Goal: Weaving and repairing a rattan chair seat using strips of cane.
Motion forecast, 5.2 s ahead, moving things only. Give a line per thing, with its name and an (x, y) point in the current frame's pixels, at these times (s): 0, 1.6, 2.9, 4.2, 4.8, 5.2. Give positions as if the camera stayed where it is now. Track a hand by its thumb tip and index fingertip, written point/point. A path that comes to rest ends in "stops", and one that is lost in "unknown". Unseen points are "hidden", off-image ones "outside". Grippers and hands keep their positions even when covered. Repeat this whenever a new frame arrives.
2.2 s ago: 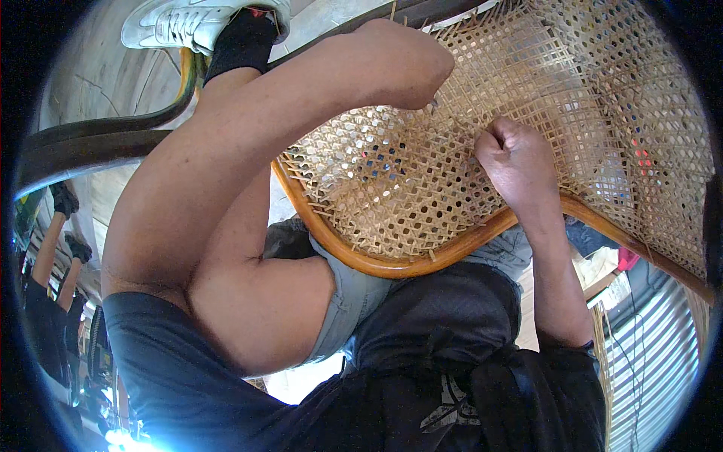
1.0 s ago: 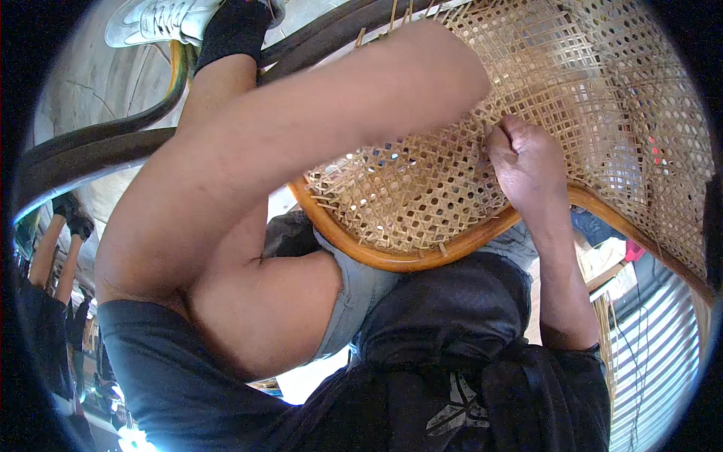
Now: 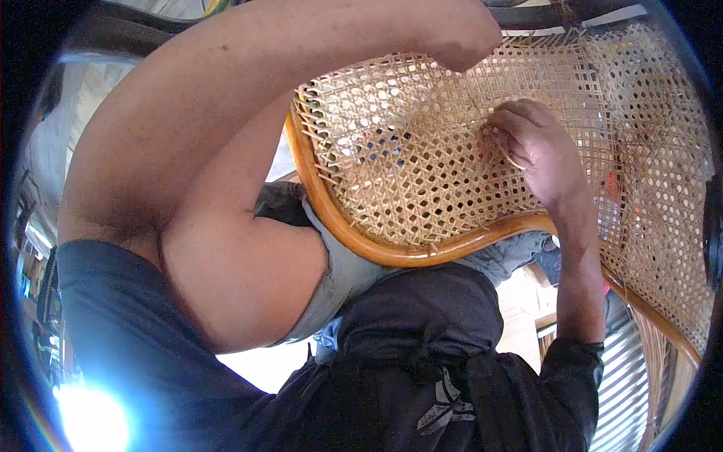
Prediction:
thin cane strip: (511, 158) (362, 15) (321, 13) hidden hidden (484, 128)
left hand: (451, 48)/(441, 40) outside (469, 92)/(437, 73) (498, 76)/(464, 48) outside (442, 79)/(434, 72)
right hand: (510, 135)/(498, 117) (567, 119)/(563, 113) (539, 189)/(546, 183) (556, 126)/(554, 136) (483, 79)/(469, 76) (494, 134)/(486, 136)

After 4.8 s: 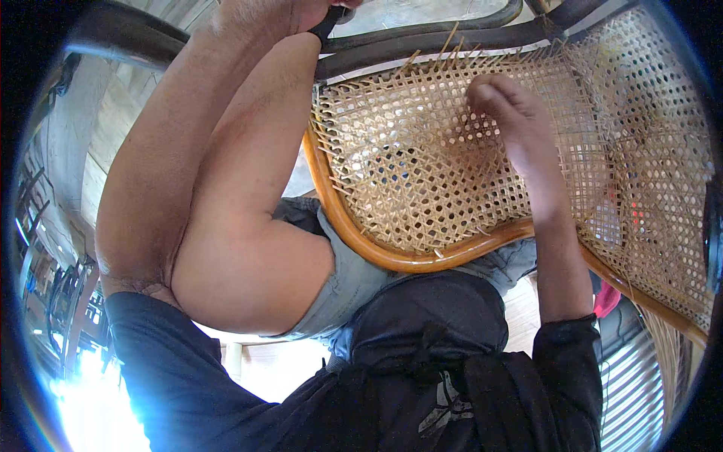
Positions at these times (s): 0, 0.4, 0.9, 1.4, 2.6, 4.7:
thin cane strip: hidden (478, 139) (469, 140) (489, 159) (464, 132) hidden
left hand: outside (436, 97)/(430, 91) (451, 91)/(444, 90) (462, 112)/(458, 108) (441, 86)/(443, 85) (402, 51)/(400, 46)
right hand: (473, 93)/(461, 93) (486, 144)/(480, 147) (485, 157)/(488, 169) (487, 163)/(493, 180) (477, 147)/(486, 150) (481, 95)/(474, 84)

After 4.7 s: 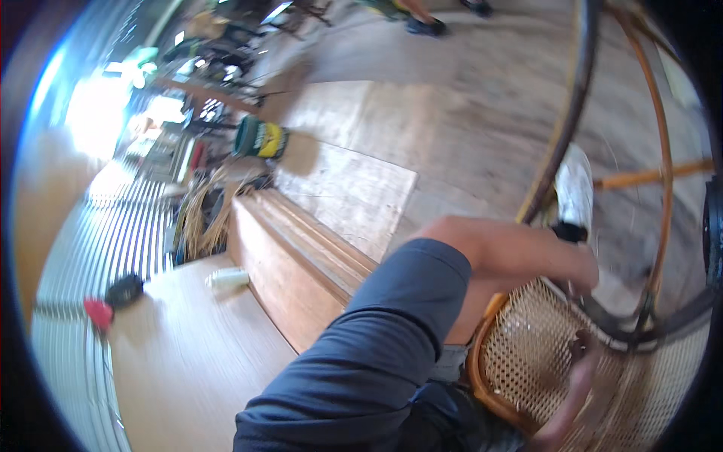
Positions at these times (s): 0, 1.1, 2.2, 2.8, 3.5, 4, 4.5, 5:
small metal weaving tool: hidden hidden (533, 368) (517, 383) (578, 344) (557, 377) hidden hidden
thin cane strip: hidden (563, 313) hidden hidden (586, 353) (553, 391) (555, 393) (562, 345)
left hand: (567, 282)/(568, 279) (531, 357)/(530, 347) (536, 380)/(539, 362) (520, 394)/(514, 399) (575, 341)/(566, 341) (556, 363)/(554, 362) (557, 369)/(556, 367) (563, 339)/(561, 327)
right hand: (572, 339)/(574, 331) (563, 338)/(566, 333) (560, 385)/(563, 375) (562, 402)/(560, 398) (584, 373)/(576, 376) (555, 403)/(554, 407) (552, 402)/(550, 407) (573, 375)/(579, 376)

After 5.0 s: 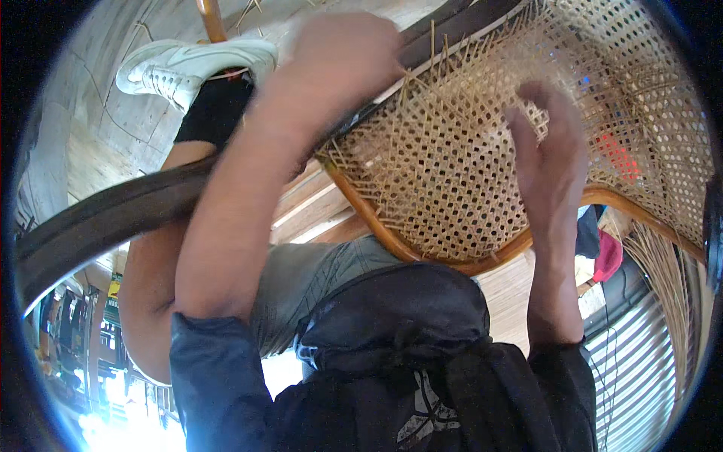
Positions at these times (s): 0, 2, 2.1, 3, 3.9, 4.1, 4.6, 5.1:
thin cane strip: (420, 84) (473, 127) (471, 124) hidden (413, 94) (410, 93) (402, 80) (394, 75)
left hand: (412, 77)/(388, 67) (430, 97)/(426, 91) (430, 96)/(427, 90) (417, 79)/(394, 65) (384, 81)/(372, 75) (379, 79)/(367, 70) (375, 66)/(357, 57) (366, 60)/(347, 49)
right hand: (488, 105)/(499, 93) (488, 128)/(498, 131) (489, 131)/(498, 133) (484, 131)/(488, 120) (472, 114)/(466, 102) (461, 108)/(460, 100) (478, 130)/(465, 108) (487, 126)/(481, 115)

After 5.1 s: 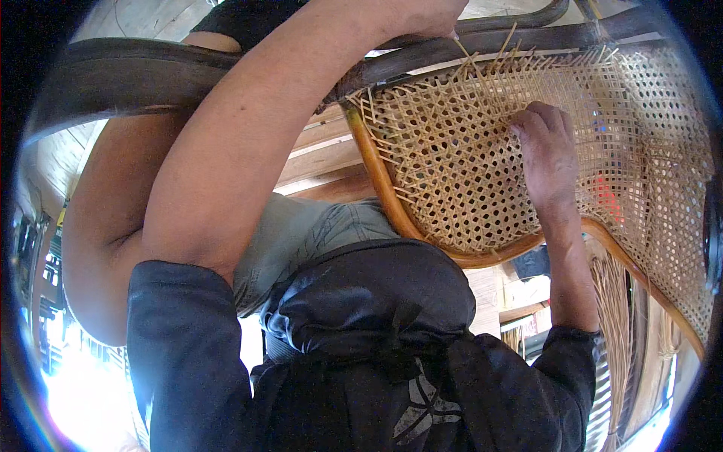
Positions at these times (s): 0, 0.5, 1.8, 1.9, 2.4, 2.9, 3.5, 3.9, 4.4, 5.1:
small metal weaving tool: hidden hidden (505, 112) (489, 90) (500, 89) (481, 89) (454, 67) (458, 91) (436, 93) (399, 71)
thin cane strip: (463, 51) (459, 55) (523, 115) (518, 113) (519, 117) (499, 110) (476, 96) (477, 94) (468, 98) (470, 77)
left hand: (445, 26)/(426, 9) (441, 34)/(422, 18) (485, 114)/(455, 94) (468, 102)/(438, 80) (496, 106)/(470, 84) (473, 100)/(454, 90) (465, 95)/(455, 92) (463, 101)/(450, 90) (459, 106)/(431, 105) (419, 87)/(410, 94)
right hand: (519, 130)/(516, 119) (518, 136)/(518, 124) (539, 122)/(533, 109) (544, 116)/(538, 104) (540, 138)/(537, 124) (528, 126)/(519, 114) (495, 105)/(487, 93) (494, 105)/(487, 91) (478, 110)/(474, 98) (515, 82)/(510, 70)

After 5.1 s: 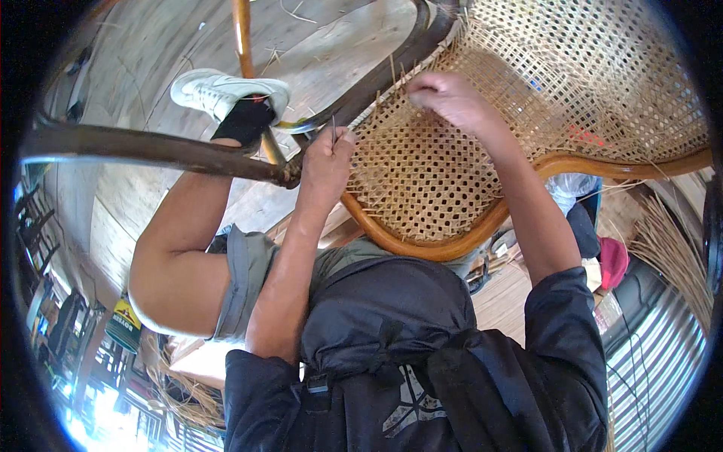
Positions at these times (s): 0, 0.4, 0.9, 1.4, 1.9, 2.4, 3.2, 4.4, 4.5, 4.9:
small metal weaving tool: (333, 131) (332, 188) (396, 105) (407, 101) hidden hidden hidden (413, 119) stops
thin cane strip: (378, 111) (410, 120) (410, 120) hidden hidden hidden hidden hidden hidden hidden
left hand: (347, 135)/(351, 144) (329, 197)/(324, 190) (408, 120)/(392, 121) (397, 101)/(394, 102) (404, 110)/(407, 106) (432, 113)/(438, 114) (411, 115)/(415, 112) (405, 131)/(389, 115) (414, 129)/(396, 117) (405, 130)/(395, 136)
right hand: (414, 95)/(410, 90) (512, 167)/(511, 164) (489, 157)/(488, 150) (419, 130)/(416, 124) (439, 134)/(435, 122) (449, 139)/(445, 127) (442, 136)/(446, 126) (533, 131)/(535, 131) (536, 158)/(538, 159) (511, 160)/(516, 159)

